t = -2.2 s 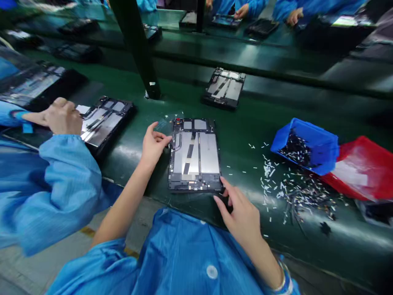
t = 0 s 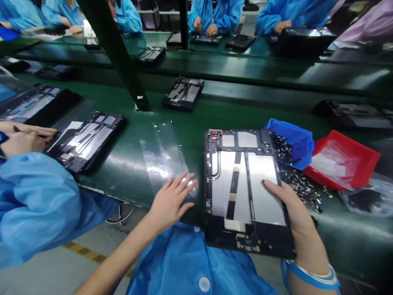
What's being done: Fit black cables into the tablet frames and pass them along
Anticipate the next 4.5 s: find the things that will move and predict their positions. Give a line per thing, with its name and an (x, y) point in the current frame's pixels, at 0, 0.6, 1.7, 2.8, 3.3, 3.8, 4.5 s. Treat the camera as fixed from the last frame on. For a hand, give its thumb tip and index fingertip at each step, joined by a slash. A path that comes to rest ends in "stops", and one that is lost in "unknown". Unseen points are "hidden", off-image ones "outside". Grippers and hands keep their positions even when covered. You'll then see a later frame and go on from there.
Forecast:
open black tablet frame: (244, 190) (225, 187) (224, 183) (224, 183) (224, 183) (224, 183) (217, 183)
clear plastic sheet: (167, 160) (132, 141) stops
thin black cable: (217, 166) (205, 167) (209, 170) (210, 168) (210, 169) (209, 170) (202, 165)
left hand: (194, 204)/(197, 183) (175, 182)/(180, 167) (201, 198)/(204, 179) (199, 193)/(207, 177) (199, 192)/(206, 178) (198, 192)/(207, 179) (192, 212)/(193, 183)
right hand: (259, 179)/(255, 178) (236, 177)/(234, 178) (209, 157)/(209, 159) (208, 158)/(210, 159) (208, 158)/(210, 159) (220, 174)/(208, 168) (239, 200)/(244, 186)

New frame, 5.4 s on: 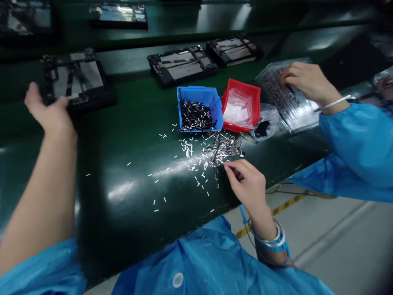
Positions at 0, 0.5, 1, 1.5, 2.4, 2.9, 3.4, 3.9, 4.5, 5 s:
open black tablet frame: (77, 80) outside stops
thin black cable: hidden (196, 124) (205, 129) (202, 128) (176, 150) (171, 141) (174, 154) (184, 152) (178, 165) (176, 159)
left hand: (63, 90)/(42, 72) (167, 175)/(171, 158) (176, 160)/(183, 148) (175, 157)/(182, 146) (177, 152)/(181, 145) (165, 142)/(166, 147) (176, 159)/(177, 163) (177, 162)/(187, 154) (177, 170)/(193, 147) (172, 160)/(180, 138)
right hand: (228, 166)/(222, 167) (200, 121)/(202, 124) (204, 121)/(204, 125) (201, 121)/(203, 125) (176, 152)/(175, 153) (180, 141)/(176, 134) (177, 152)/(176, 153) (196, 150)/(186, 148) (183, 162)/(180, 167) (182, 158)/(176, 159)

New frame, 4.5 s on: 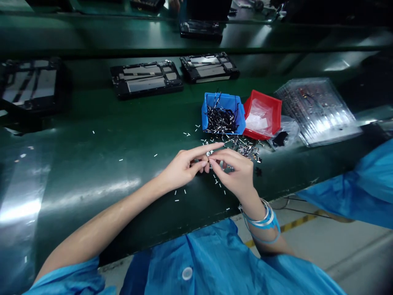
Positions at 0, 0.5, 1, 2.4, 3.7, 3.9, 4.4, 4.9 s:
open black tablet frame: (147, 79) (147, 79) (141, 70) (180, 180) (180, 180) (180, 180) (180, 180) (178, 183)
thin black cable: (208, 159) (206, 153) (220, 148) (151, 181) (154, 178) (154, 179) (153, 177) (154, 182)
left hand: (207, 163)/(223, 145) (206, 153)/(210, 136) (116, 60)/(116, 59) (145, 221)/(146, 200) (157, 219)/(158, 192) (157, 217)/(158, 192) (157, 218)/(157, 194) (153, 234)/(144, 208)
right hand: (213, 157)/(209, 161) (211, 153)/(206, 154) (225, 148)/(220, 147) (149, 183)/(145, 176) (154, 173)/(153, 176) (152, 173)/(152, 173) (165, 172)/(152, 172) (200, 187)/(201, 172)

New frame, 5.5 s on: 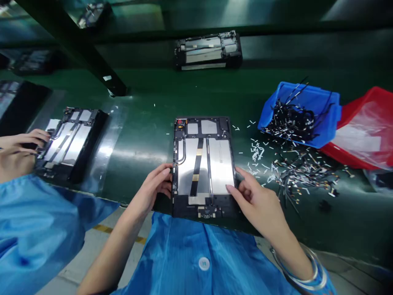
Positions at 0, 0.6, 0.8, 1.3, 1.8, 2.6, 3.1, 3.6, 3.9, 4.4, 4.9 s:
open black tablet frame: (204, 167) (207, 168) (204, 153) (264, 42) (264, 38) stops
open black tablet frame: (208, 51) (208, 51) (208, 51) (208, 51) (185, 43) (160, 83) (208, 172) stops
thin black cable: (184, 152) (185, 151) (179, 135) (245, 35) hidden hidden hidden hidden hidden hidden hidden
thin black cable: hidden hidden hidden hidden hidden hidden (294, 149) (284, 143) (254, 175) (232, 172) (240, 168)
left hand: (172, 169)/(176, 168) (181, 189)/(179, 164) (176, 174)/(173, 150) (238, 60)/(241, 52) (170, 38)/(167, 40) (146, 117)/(139, 116) (198, 238)/(208, 221) (213, 241)/(230, 228) (241, 190)/(247, 176) (231, 177)/(240, 181) (233, 178)/(243, 171)
right hand: (230, 182)/(232, 168) (233, 184)/(232, 168) (246, 184)/(238, 161) (244, 178)/(231, 171) (244, 177)/(230, 173) (249, 178)/(237, 174) (294, 151)/(292, 146) (291, 146)/(286, 147) (266, 171)/(260, 174) (239, 173)/(230, 171) (261, 174)/(249, 165)

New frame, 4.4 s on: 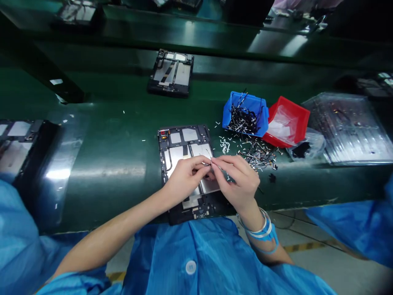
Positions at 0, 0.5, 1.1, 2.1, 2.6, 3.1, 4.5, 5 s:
thin black cable: (210, 164) (216, 160) (211, 161) (213, 174) (169, 164) (170, 163) (170, 155) (172, 157)
left hand: (210, 168)/(218, 170) (212, 169)/(218, 163) (211, 168)/(220, 156) (210, 181)/(221, 158) (146, 191)/(157, 174) (148, 190)/(163, 177) (172, 195)/(174, 173) (173, 194)/(174, 172)
right hand: (216, 163)/(209, 163) (231, 161)/(222, 156) (240, 159)/(233, 153) (216, 174)/(218, 175) (159, 162)/(173, 163) (164, 161)/(173, 163) (173, 152)/(172, 151) (184, 155)/(171, 150)

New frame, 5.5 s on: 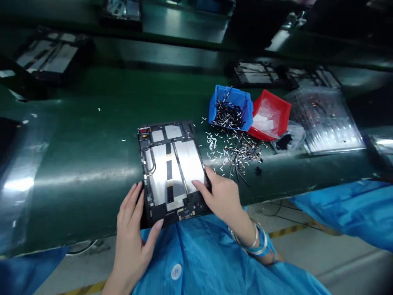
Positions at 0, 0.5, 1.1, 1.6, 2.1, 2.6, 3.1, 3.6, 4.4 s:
open black tablet frame: (174, 172) (158, 91) (168, 71) (168, 71) (168, 71) (168, 71) hidden hidden hidden
thin black cable: (153, 161) (143, 76) hidden hidden hidden hidden hidden hidden hidden
left hand: (152, 214)/(144, 188) (134, 108)/(129, 94) (166, 107)/(167, 93) (239, 187)/(245, 174) (239, 187)/(244, 174) (238, 189)/(244, 174) stops
right hand: (198, 178)/(201, 166) (249, 162)/(241, 161) (255, 169)/(251, 171) (269, 176)/(264, 177) (264, 172)/(261, 173) (262, 173)/(259, 172) (252, 173)/(248, 172) (251, 174)/(245, 172) (252, 176)/(250, 174)

